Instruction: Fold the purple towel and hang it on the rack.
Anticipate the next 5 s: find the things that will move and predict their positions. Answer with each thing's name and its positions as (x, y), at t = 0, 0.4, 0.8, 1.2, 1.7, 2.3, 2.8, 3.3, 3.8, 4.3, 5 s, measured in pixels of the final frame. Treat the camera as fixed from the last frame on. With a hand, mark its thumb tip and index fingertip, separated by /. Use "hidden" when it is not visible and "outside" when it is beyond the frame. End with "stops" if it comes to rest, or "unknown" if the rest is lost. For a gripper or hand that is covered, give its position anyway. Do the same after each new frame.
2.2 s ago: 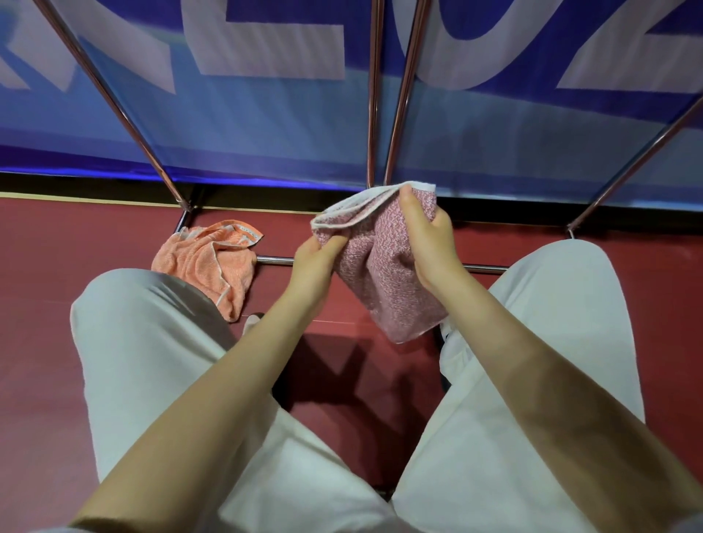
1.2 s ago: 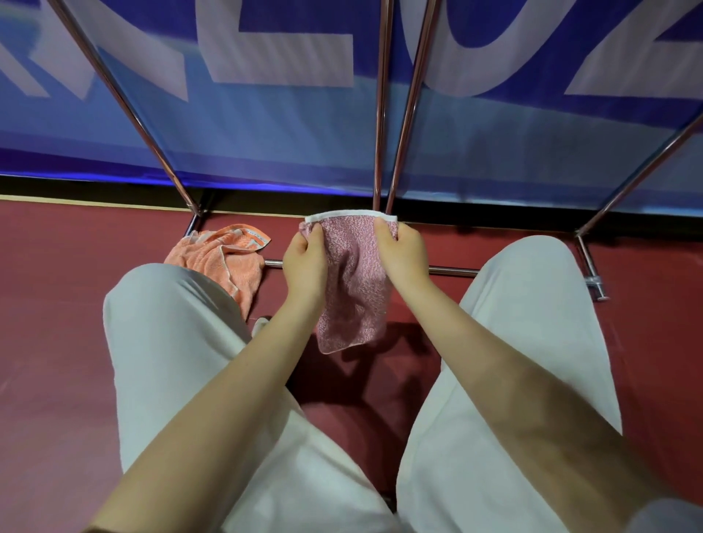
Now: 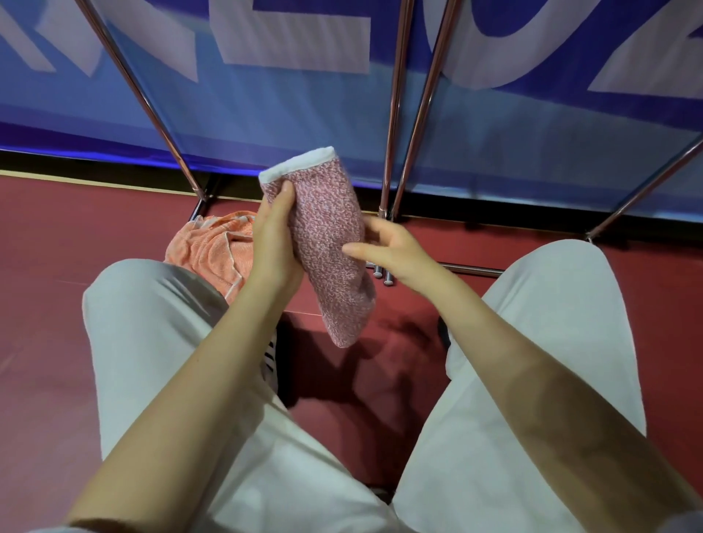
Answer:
purple speckled towel: (327, 236) (295, 240) (326, 242) (328, 154) outside outside outside outside outside outside outside
left hand: (295, 187)/(306, 180) (243, 162)/(255, 161) (285, 177)/(306, 172) (271, 22)/(289, 21) outside unknown
right hand: (343, 252)/(341, 226) (324, 330)/(326, 317) (336, 305)/(342, 282) (332, 201)/(335, 194) outside outside outside outside outside outside outside

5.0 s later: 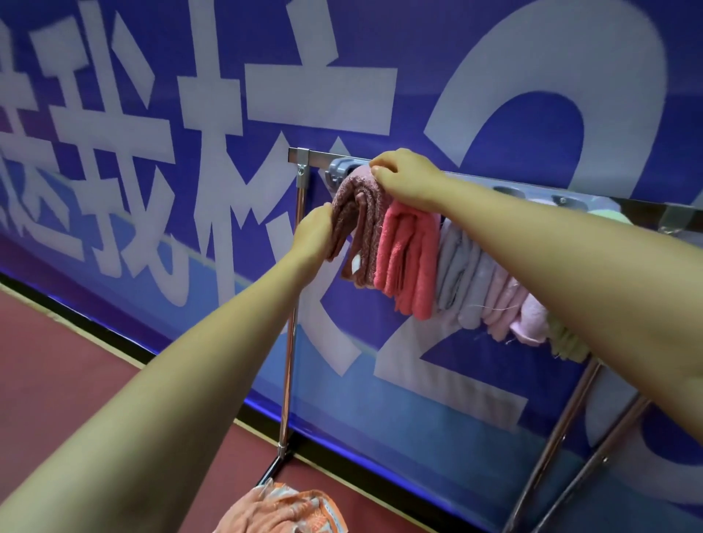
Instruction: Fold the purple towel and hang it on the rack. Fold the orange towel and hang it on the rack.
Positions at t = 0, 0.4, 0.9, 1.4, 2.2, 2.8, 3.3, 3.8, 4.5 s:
purple speckled towel: (358, 218) (354, 217) (353, 241) hidden hidden hidden hidden hidden hidden
orange towel: (280, 512) (280, 512) (280, 512) (280, 512) outside outside outside outside outside
left hand: (334, 212)/(343, 225) (304, 199)/(320, 198) (281, 391)/(293, 394) outside outside (290, 520)/(275, 502) (297, 485)/(300, 493) (457, 475)/(460, 489) outside
right hand: (376, 168)/(368, 171) (378, 162)/(369, 170) (319, 408)/(316, 429) (325, 521)/outside outside outside (369, 519)/(363, 526) (491, 519)/(482, 509) outside

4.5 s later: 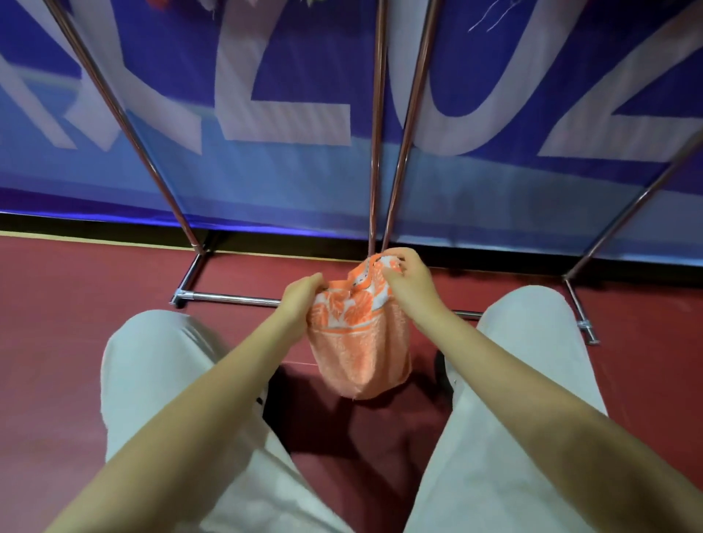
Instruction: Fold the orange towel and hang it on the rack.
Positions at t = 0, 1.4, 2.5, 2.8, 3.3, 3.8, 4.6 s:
orange towel: (359, 330) (353, 347) (364, 331) (382, 350) (371, 352) (346, 350) (302, 339)
left hand: (326, 289)/(328, 292) (339, 284)/(343, 279) (300, 258)/(311, 257) (339, 279)/(350, 267) (357, 289)/(374, 299) (331, 267)/(328, 289) (207, 254)/(217, 265)
right hand: (386, 269)/(382, 257) (361, 318)/(364, 309) (380, 306)/(372, 301) (384, 295)/(379, 300) (373, 293)/(363, 291) (359, 315)/(385, 327) (397, 332)/(409, 348)

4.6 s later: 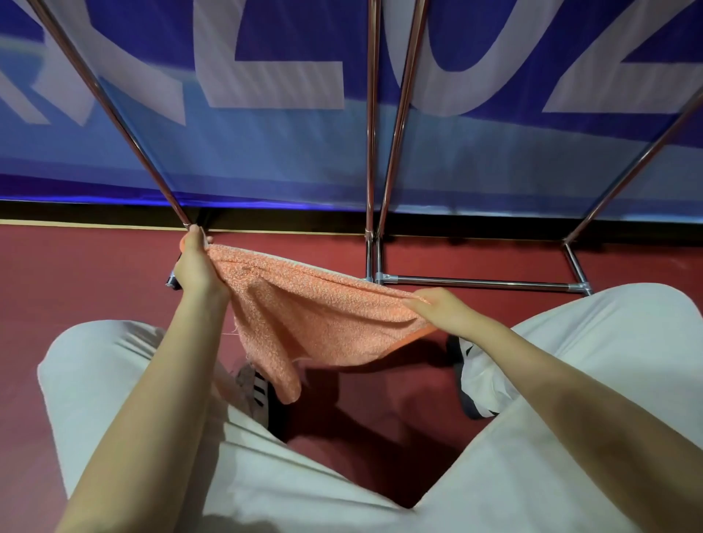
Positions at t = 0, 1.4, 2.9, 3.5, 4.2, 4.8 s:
orange towel: (308, 311) (344, 268) (384, 305) (371, 287) (352, 297) (313, 304)
left hand: (203, 227)/(214, 239) (320, 217)/(336, 234) (355, 241)/(365, 230) (363, 236)/(375, 236) (327, 221)/(349, 232) (227, 209)/(243, 224)
right hand: (403, 300)/(416, 315) (364, 254)/(357, 260) (373, 235)/(374, 243) (375, 233)/(374, 233) (353, 246)/(351, 247) (371, 316)/(378, 329)

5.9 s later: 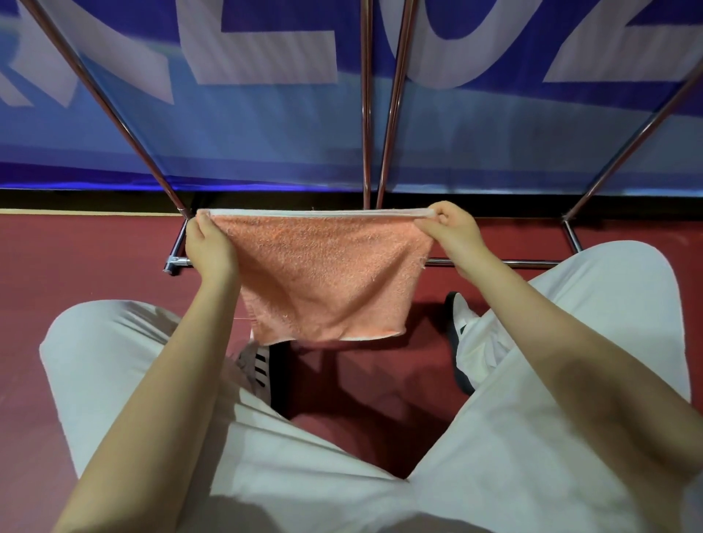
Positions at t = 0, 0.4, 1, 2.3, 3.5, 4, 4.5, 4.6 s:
orange towel: (324, 273) (341, 251) (352, 282) (358, 276) (343, 262) (343, 262) (373, 253) (373, 252)
left hand: (199, 214)/(219, 218) (218, 216)/(237, 221) (286, 216)/(302, 225) (334, 217)/(348, 229) (313, 202)/(323, 201) (314, 207)/(331, 206) (304, 204)/(325, 209) (308, 202)/(328, 207)
right hand: (416, 225)/(423, 221) (427, 213)/(432, 220) (400, 227)/(400, 224) (354, 224)/(354, 221) (374, 230)/(384, 216) (383, 234)/(397, 230) (394, 204)/(395, 199) (396, 201)/(397, 201)

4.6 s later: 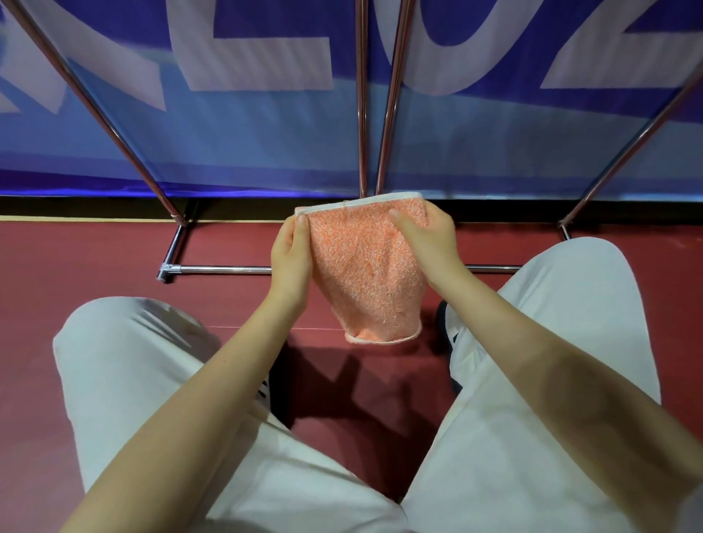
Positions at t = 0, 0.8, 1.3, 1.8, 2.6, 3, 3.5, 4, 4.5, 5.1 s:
orange towel: (369, 266) (340, 226) (325, 230) (304, 240) (284, 257) (319, 244) (347, 294) (360, 283) (359, 281) (367, 292)
left hand: (302, 215)/(322, 220) (300, 192)/(314, 184) (277, 186)/(285, 180) (234, 201)/(242, 195) (230, 208)/(236, 196) (283, 190)/(295, 195) (294, 213)/(304, 227) (320, 232)/(334, 227) (332, 226)/(347, 215) (354, 236)/(364, 231)
right hand: (393, 213)/(394, 214) (369, 292)/(368, 309) (378, 307)/(379, 299) (399, 287)/(395, 280) (372, 326)/(365, 322) (377, 249)/(393, 228) (374, 233)/(380, 221) (379, 233)/(383, 236) (357, 234)/(345, 237) (361, 236)/(364, 233)

